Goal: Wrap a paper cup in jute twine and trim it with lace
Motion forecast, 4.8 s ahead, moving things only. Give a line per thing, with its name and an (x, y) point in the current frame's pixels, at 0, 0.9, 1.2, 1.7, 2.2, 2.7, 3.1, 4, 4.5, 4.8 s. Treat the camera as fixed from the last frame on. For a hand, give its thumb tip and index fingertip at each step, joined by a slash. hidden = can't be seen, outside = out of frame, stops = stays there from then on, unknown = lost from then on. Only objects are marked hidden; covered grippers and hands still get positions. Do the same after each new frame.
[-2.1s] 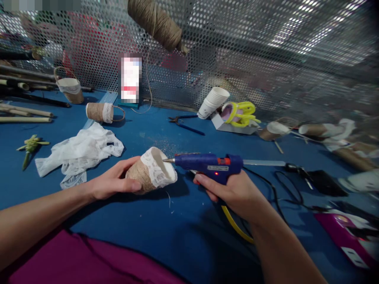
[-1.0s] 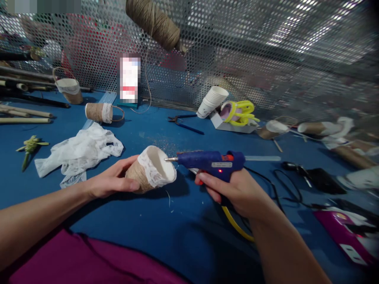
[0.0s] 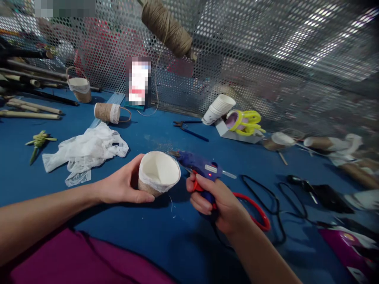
twine-wrapped paper cup with lace trim: (158, 174) (156, 172) (156, 174) (156, 175) (155, 168) stops
blue hot glue gun: (201, 170) (210, 175) (218, 174) (220, 173) (221, 167) (205, 169) (212, 172) (200, 168) (208, 171) (208, 173)
left hand: (155, 200)/(160, 161) (153, 190)/(155, 167) (149, 194)/(157, 168) (146, 192)/(157, 163) (152, 190)/(155, 159) (154, 191)/(154, 159) (155, 188)/(154, 162) (155, 185)/(151, 154) (156, 184)/(151, 157) (158, 184)/(152, 160)
right hand: (194, 173)/(189, 187) (193, 182)/(197, 194) (200, 180)/(198, 190) (201, 181)/(200, 192) (205, 173)/(201, 185) (193, 173)/(187, 186) (194, 178)/(195, 190) (193, 171)/(187, 186) (189, 175)/(186, 185) (192, 181)/(204, 201)

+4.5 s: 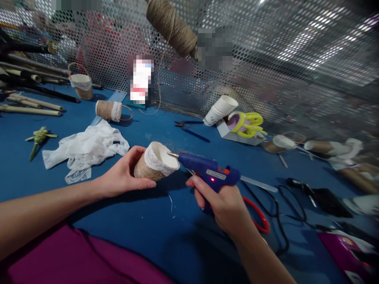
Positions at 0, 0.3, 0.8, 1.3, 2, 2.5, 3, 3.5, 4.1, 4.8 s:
twine-wrapped paper cup with lace trim: (156, 163) (156, 165) (159, 172) (157, 172) (157, 167) (156, 164) (156, 164) (155, 166) (156, 165) (158, 176)
blue hot glue gun: (210, 172) (209, 174) (223, 173) (221, 176) (229, 172) (211, 168) (209, 171) (207, 175) (217, 174) (227, 175)
left hand: (157, 184)/(152, 156) (158, 183)/(153, 159) (149, 188)/(161, 167) (148, 183)/(160, 166) (151, 184)/(156, 158) (156, 187)/(157, 156) (156, 187)/(157, 156) (157, 185)/(154, 158) (157, 186)/(156, 158) (148, 185)/(163, 166)
right hand: (190, 176)/(187, 185) (192, 181)/(204, 201) (206, 181)/(202, 190) (203, 183)/(205, 195) (210, 178)/(206, 191) (197, 173)/(190, 184) (193, 175)/(189, 185) (191, 182)/(205, 206) (198, 180)/(199, 193) (206, 181)/(204, 192)

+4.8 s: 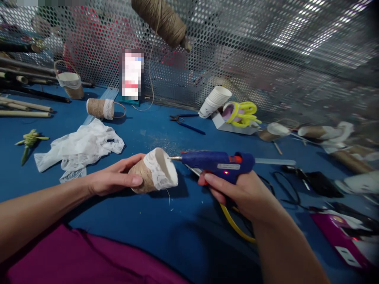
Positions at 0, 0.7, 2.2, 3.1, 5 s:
twine-wrapped paper cup with lace trim: (153, 171) (152, 172) (149, 158) (148, 159) (144, 152)
left hand: (143, 180)/(159, 161) (140, 178)/(158, 161) (151, 177)/(147, 152) (152, 178)/(144, 152) (148, 170)/(138, 144)

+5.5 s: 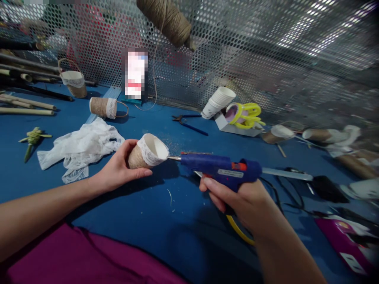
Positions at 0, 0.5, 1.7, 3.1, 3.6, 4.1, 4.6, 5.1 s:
twine-wrapped paper cup with lace trim: (147, 152) (152, 161) (152, 161) (151, 161) (153, 170) (152, 168) (152, 168) (151, 155)
blue hot glue gun: (224, 170) (214, 159) (210, 164) (203, 166) (215, 164) (210, 168) (215, 166) (195, 162)
left hand: (151, 171)/(143, 147) (150, 179)/(155, 151) (154, 181)/(156, 155) (156, 180)/(152, 153) (148, 191)/(163, 166) (151, 188)/(160, 166) (151, 190)/(157, 162) (154, 181)/(149, 143)
right hand: (202, 177)/(204, 190) (201, 166)/(196, 175) (195, 170)/(192, 182) (190, 173)/(196, 192) (201, 172)/(197, 182) (195, 176)/(197, 185) (198, 174)/(196, 182) (192, 165)/(186, 173)

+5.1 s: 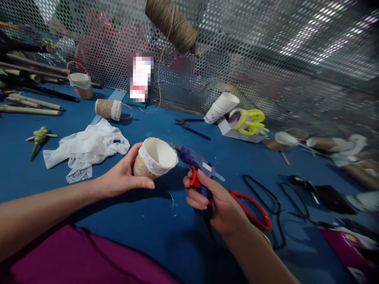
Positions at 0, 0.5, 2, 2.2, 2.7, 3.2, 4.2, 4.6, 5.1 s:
twine-wrapped paper cup with lace trim: (155, 159) (154, 160) (153, 159) (153, 159) (153, 159) (151, 157) (150, 152) (158, 160) (155, 160)
blue hot glue gun: (199, 167) (205, 169) (218, 173) (219, 173) (218, 173) (220, 173) (222, 170) (203, 165) (209, 168)
left hand: (158, 185)/(153, 146) (158, 183)/(154, 150) (156, 178)/(152, 154) (157, 179)/(153, 153) (156, 178)/(152, 152) (155, 175)/(150, 148) (154, 170)/(148, 146) (155, 179)/(157, 152) (154, 175)/(154, 154)
right hand: (196, 170)/(189, 177) (190, 173)/(186, 189) (198, 176)/(202, 193) (199, 176)/(205, 195) (199, 177)/(208, 198) (201, 179)/(211, 202) (202, 174)/(197, 182) (198, 171)/(194, 181) (193, 173)/(195, 192)

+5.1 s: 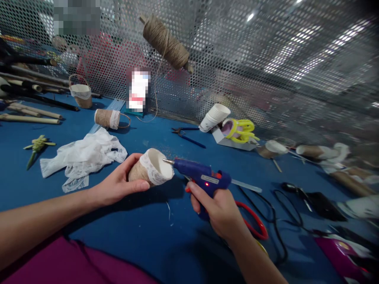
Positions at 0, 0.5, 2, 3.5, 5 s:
twine-wrapped paper cup with lace trim: (151, 168) (151, 172) (153, 172) (152, 172) (154, 179)
blue hot glue gun: (203, 176) (211, 176) (193, 175) (196, 176) (213, 177)
left hand: (150, 183)/(151, 162) (152, 188)/(151, 165) (152, 194)/(154, 162) (153, 194)/(151, 163) (151, 197)/(156, 169)
right hand: (188, 181)/(190, 200) (195, 183)/(196, 198) (187, 181)/(184, 192) (187, 180)/(183, 194) (198, 186)/(207, 206)

